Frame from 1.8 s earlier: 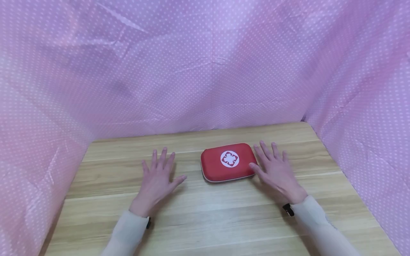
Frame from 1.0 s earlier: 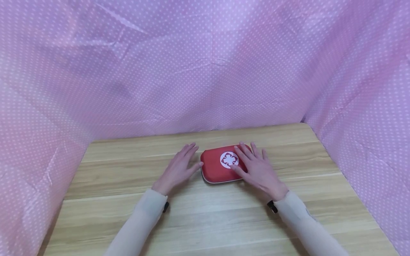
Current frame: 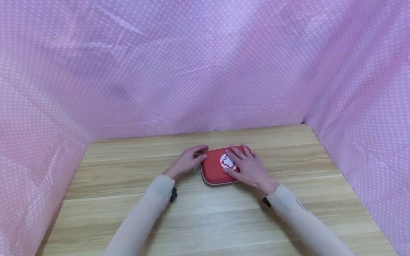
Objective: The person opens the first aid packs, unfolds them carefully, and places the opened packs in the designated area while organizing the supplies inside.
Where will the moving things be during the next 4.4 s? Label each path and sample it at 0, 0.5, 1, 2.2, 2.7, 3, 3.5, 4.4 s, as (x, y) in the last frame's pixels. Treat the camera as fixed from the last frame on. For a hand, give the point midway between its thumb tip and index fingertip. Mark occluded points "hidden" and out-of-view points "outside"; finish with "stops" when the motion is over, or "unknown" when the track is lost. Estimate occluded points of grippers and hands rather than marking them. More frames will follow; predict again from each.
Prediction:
left hand: (206, 152) (206, 154) (204, 157) (200, 160) (198, 162) (197, 163) (195, 165) (195, 170)

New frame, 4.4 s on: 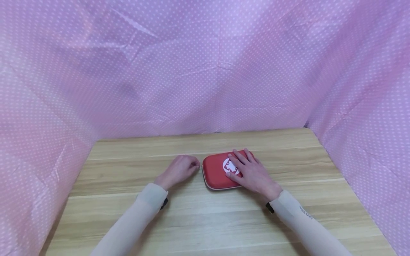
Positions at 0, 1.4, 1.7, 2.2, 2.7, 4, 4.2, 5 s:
left hand: (197, 168) (198, 177) (198, 179) (199, 182) (200, 186) (204, 193) stops

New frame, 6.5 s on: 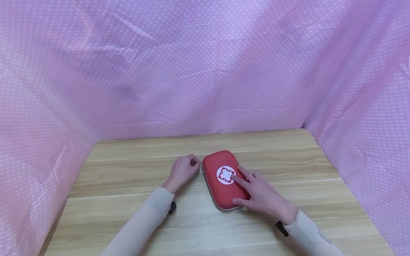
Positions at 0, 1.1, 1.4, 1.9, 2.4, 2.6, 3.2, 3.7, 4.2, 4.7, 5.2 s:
left hand: (197, 165) (199, 161) (199, 161) (199, 162) (198, 165) (198, 167) (198, 173) (198, 176) (198, 179) (199, 182) (200, 188)
right hand: (231, 191) (223, 178) (223, 178) unknown

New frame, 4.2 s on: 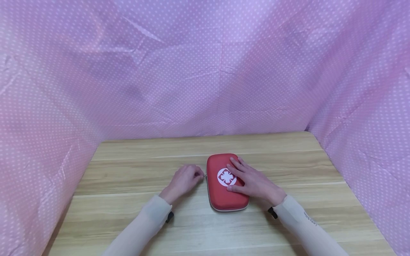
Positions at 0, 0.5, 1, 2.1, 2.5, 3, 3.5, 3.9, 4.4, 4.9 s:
left hand: (202, 179) (202, 182) (203, 187) (203, 192) (203, 195) (204, 199) (205, 204) (204, 204) (195, 183) (196, 173)

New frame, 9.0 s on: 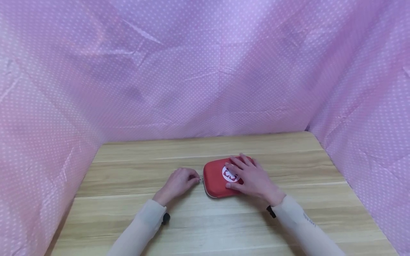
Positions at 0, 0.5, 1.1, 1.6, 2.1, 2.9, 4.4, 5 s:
left hand: (197, 182) (198, 184) (198, 189) (199, 193) (200, 196) (200, 194) (204, 178) (216, 169)
right hand: (226, 177) (225, 179) (225, 179) (225, 179) (225, 179) (225, 178) (238, 180) (245, 180)

